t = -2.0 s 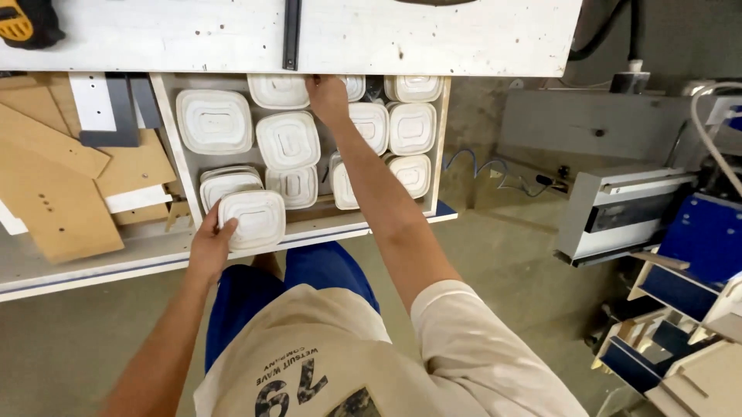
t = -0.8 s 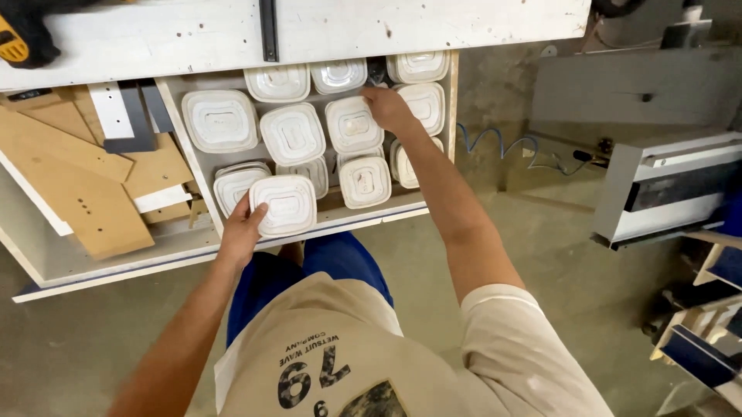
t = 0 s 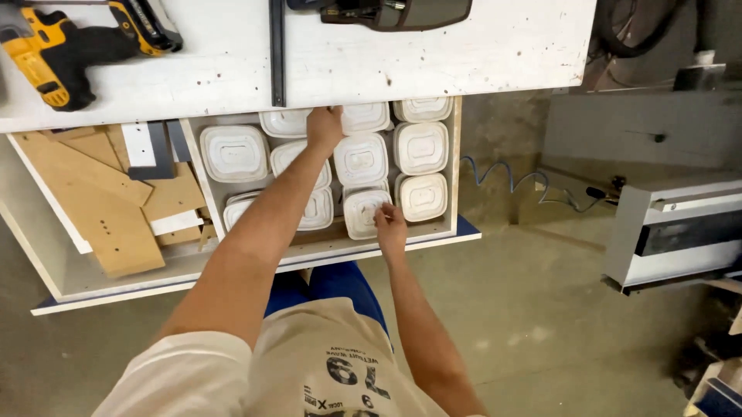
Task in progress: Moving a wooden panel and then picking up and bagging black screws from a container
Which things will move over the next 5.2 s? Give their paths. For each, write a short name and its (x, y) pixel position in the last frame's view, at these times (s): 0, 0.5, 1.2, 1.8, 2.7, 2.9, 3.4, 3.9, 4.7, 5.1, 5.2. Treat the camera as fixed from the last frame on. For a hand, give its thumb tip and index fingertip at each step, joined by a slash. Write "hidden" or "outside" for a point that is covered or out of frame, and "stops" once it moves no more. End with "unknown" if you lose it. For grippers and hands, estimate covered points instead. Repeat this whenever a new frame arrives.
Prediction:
wide wooden drawer: (243, 195) (243, 195) (243, 195) (243, 195) (206, 182) (201, 175) (192, 163) (192, 163) hidden hidden hidden
plastic tub of black screws: (361, 161) (362, 157) (351, 202) (210, 116) (211, 80) (211, 80) (216, 80) (229, 70) (188, 75) (181, 67) (182, 66)
white plastic tub lid: (361, 159) (362, 156) (351, 202) (202, 113) (199, 76) (199, 76) (200, 77) (210, 60) (171, 71) (173, 61) (172, 61)
left hand: (336, 107)/(331, 109) (335, 141)/(332, 127) (330, 175)/(323, 168) (209, 161)/(193, 129) (201, 232)/(192, 214) (210, 214)/(201, 197) (208, 138)/(177, 85) (211, 88)/(218, 66) (209, 108)/(111, 13) (199, 114)/(98, 11) (197, 115)/(110, 20)
right hand: (379, 210)/(384, 204) (378, 170)/(376, 166) (387, 204)/(384, 195) (276, 109)/(281, 89) (282, 238)/(285, 235) (271, 187)/(273, 173) (283, 106)/(227, 66) (269, 124)/(221, 69) (222, 114)/(202, 92) (219, 103)/(212, 93) (217, 107)/(208, 97)

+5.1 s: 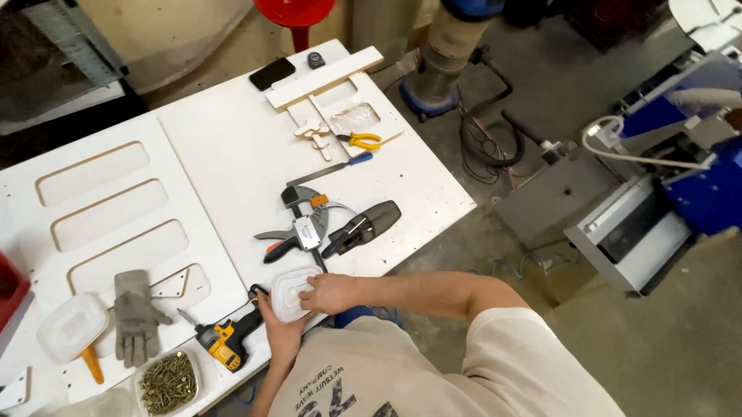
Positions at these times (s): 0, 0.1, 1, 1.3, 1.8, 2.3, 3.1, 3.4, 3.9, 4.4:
plastic tub of black screws: (294, 297) (295, 296) (301, 280) (299, 279) (300, 282) hidden hidden hidden hidden hidden
white plastic tub lid: (294, 293) (295, 292) (403, 222) (408, 238) (425, 189) (425, 189) hidden hidden hidden hidden
left hand: (312, 310)/(258, 292) (310, 312)/(262, 294) (311, 302)/(290, 292) (307, 306)/(281, 299) (358, 345)/(345, 332) (470, 271)/(464, 270) (464, 152)/(458, 157) (441, 94)/(435, 98) outside outside
right hand: (313, 307)/(308, 304) (313, 309)/(308, 306) (418, 226)/(414, 226) (423, 235)/(426, 226) (443, 225)/(445, 228) (526, 312)/(523, 317) (559, 144)/(551, 150) (532, 89)/(535, 91) (500, 15)/(502, 23) outside

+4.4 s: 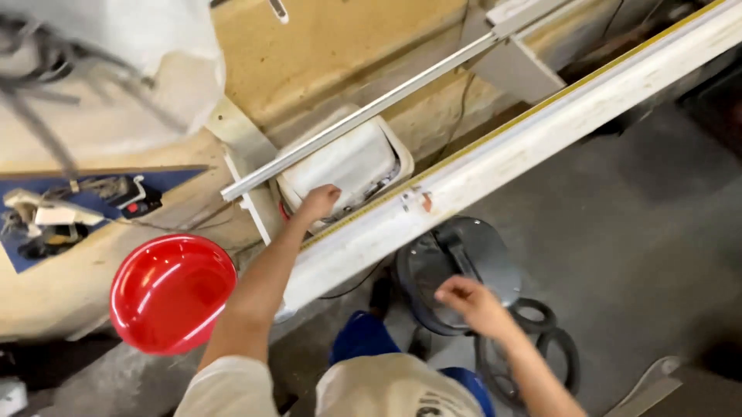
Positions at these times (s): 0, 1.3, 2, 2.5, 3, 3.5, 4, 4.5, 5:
white trash bin swing lid: (339, 164) (335, 138) (335, 138) (335, 138) (335, 138) hidden hidden hidden hidden
clear plastic bag: hidden hidden (324, 194) (340, 173) (412, 146) outside outside outside outside
left hand: (339, 195)/(340, 194) (334, 209)/(336, 207) (334, 183)/(333, 182) (329, 173)/(328, 164) (386, 121)/(384, 117) outside outside outside outside
right hand: (437, 296)/(439, 302) (388, 185)/(389, 188) (367, 176)/(366, 176) (357, 139)/(353, 144) (451, 136)/(454, 140) outside outside outside outside

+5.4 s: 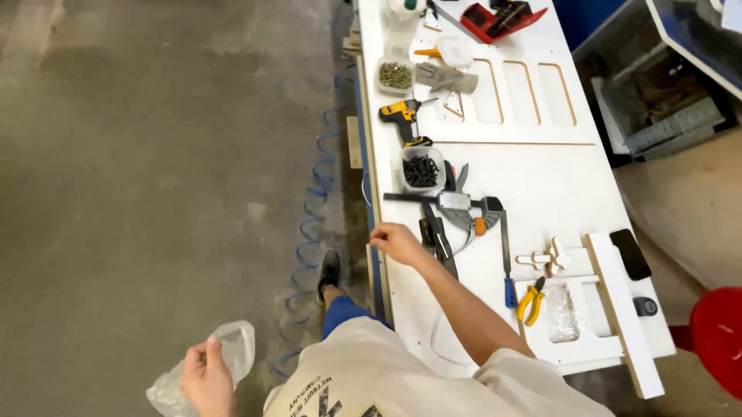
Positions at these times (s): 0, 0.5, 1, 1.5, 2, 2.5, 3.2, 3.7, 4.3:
clear plastic bag: (206, 371) (304, 150) (362, 101) (384, 83) (442, 100) (434, 88) (430, 95) (428, 101) (428, 109)
left hand: (212, 336)/(220, 348) (299, 141)/(297, 153) (363, 89)/(360, 94) (393, 73)/(389, 76) (447, 95)/(443, 98) (444, 72)/(441, 75) (439, 81)/(436, 85) (438, 89)/(435, 92) (438, 101)/(436, 104)
right hand: (372, 240)/(372, 239) (413, 172)/(423, 169) (422, 169)/(424, 166) (428, 180)/(433, 178) (428, 111)/(435, 108) (412, 174)/(419, 174) (422, 171)/(425, 175) (405, 190)/(404, 193) (430, 141)/(440, 136)

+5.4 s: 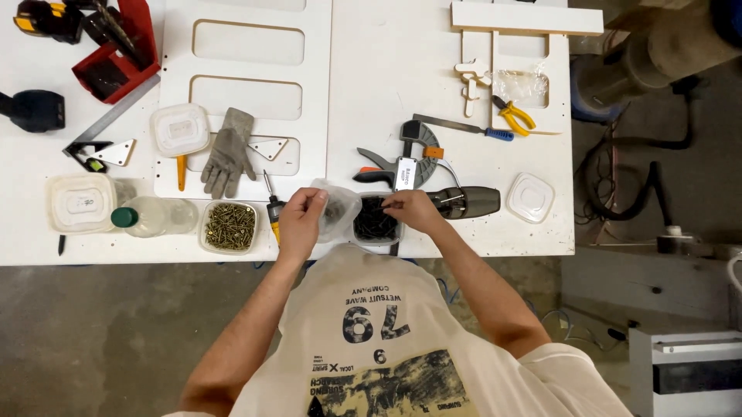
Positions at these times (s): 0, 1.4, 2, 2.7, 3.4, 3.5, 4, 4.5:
clear plastic bag: (334, 210) (331, 209) (333, 210) (329, 211) (294, 156) (285, 150) stops
left hand: (321, 193)/(325, 196) (321, 192)/(324, 194) (322, 193)/(324, 195) (320, 191)/(323, 193) (254, 134)/(250, 134) (248, 151)/(232, 143) (342, 225)/(352, 232) (310, 226)/(316, 218)
right hand: (387, 213)/(382, 205) (379, 224)/(377, 217) (380, 212)/(379, 208) (345, 212)/(341, 195) (406, 219)/(401, 220) (404, 226)/(399, 226) (359, 237)/(357, 212) (371, 231)/(371, 216)

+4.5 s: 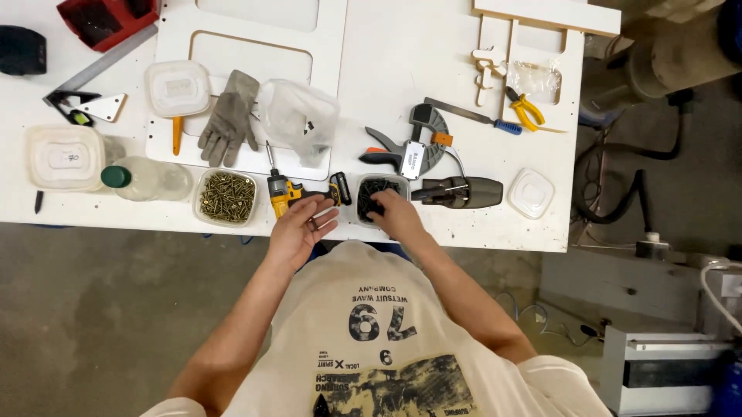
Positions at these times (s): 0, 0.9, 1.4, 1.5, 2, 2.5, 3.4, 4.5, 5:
handful of black screws: (313, 221) (363, 223) (364, 226) (365, 226) (340, 211) (343, 210) (296, 117) (303, 134) (303, 134)
left hand: (314, 205)/(320, 198) (360, 203)/(375, 201) (366, 216)/(372, 209) (368, 215)/(375, 209) (348, 205)/(352, 197) (341, 195)/(358, 195) (303, 92)/(312, 100) (361, 196)/(358, 190) (342, 196)/(349, 195)
right hand: (373, 216)/(375, 200) (375, 216)/(369, 205) (384, 216)/(380, 204) (376, 216)/(371, 201) (382, 216)/(378, 210) (372, 204)/(368, 191) (394, 212)/(388, 207) (386, 206)/(389, 201) (378, 209)/(373, 195)

